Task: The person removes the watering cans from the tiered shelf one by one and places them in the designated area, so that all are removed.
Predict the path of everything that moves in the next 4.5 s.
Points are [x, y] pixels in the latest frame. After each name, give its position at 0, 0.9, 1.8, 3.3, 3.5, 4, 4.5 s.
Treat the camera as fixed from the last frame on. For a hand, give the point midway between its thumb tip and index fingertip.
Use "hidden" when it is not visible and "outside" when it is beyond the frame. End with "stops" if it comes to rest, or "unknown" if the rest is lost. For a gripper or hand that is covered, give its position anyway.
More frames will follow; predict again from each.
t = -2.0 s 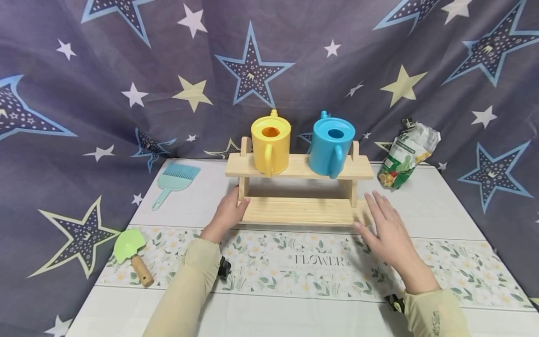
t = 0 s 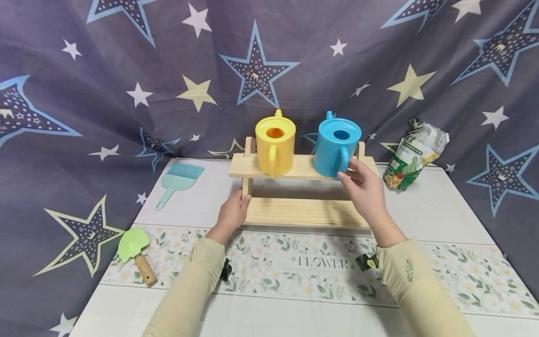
blue watering can: [337, 147] [338, 150] [343, 157] [385, 174] [391, 176] [406, 180] [413, 184]
right hand: [335, 165] [334, 168] [344, 176] [388, 195] [394, 199] [409, 203] [416, 206]

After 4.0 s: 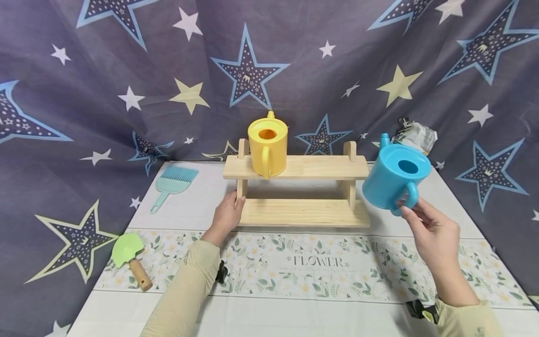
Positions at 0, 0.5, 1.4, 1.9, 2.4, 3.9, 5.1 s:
blue watering can: [395, 178] [402, 182] [405, 188] [405, 190] [402, 193] [396, 203] [395, 209]
right hand: [399, 200] [405, 203] [409, 207] [409, 209] [406, 212] [401, 220] [397, 228]

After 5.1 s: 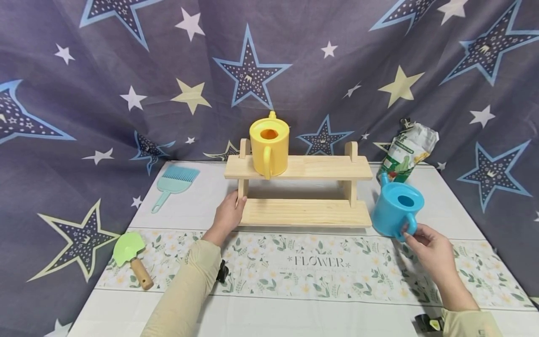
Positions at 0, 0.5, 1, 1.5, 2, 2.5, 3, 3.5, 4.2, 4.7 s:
right hand: [398, 229] [397, 235] [405, 230] [423, 217] [402, 208] [386, 200] [367, 193] [354, 186] [336, 178] [322, 177]

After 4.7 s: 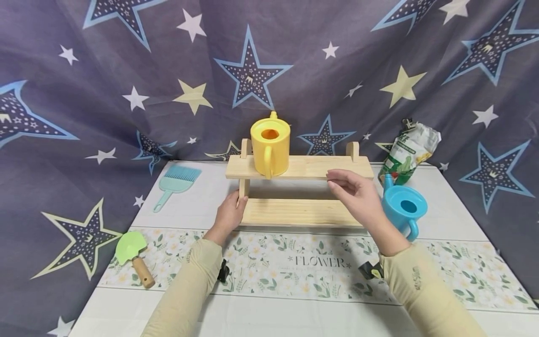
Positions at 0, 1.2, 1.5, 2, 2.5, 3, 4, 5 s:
right hand: [323, 177] [301, 173] [296, 174] [283, 174] [274, 174] [268, 173] [261, 171] [262, 170]

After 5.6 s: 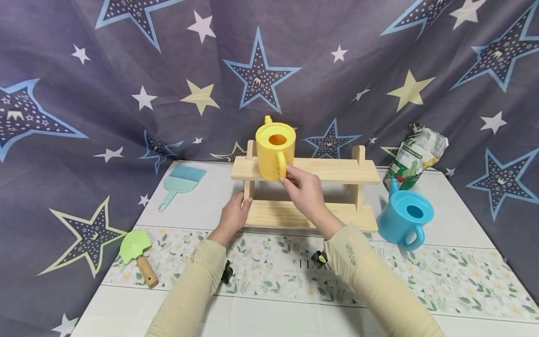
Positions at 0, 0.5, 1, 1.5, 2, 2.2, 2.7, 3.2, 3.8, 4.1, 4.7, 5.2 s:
yellow watering can: [275, 151] [282, 153] [292, 154] [304, 158] [317, 160] [325, 163] [344, 167] [361, 170] [387, 172] [400, 173] [418, 176] [436, 180]
right hand: [274, 172] [282, 175] [292, 177] [305, 182] [319, 185] [326, 187] [343, 191] [362, 195] [387, 196] [399, 197] [419, 199] [437, 202]

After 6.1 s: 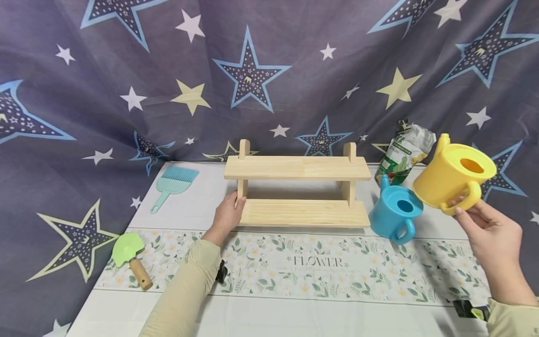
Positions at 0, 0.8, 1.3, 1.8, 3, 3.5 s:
yellow watering can: [453, 178] [465, 187] [457, 196] [447, 203] [438, 214] [438, 214]
right hand: [451, 200] [468, 208] [461, 216] [451, 223] [439, 236] [434, 238]

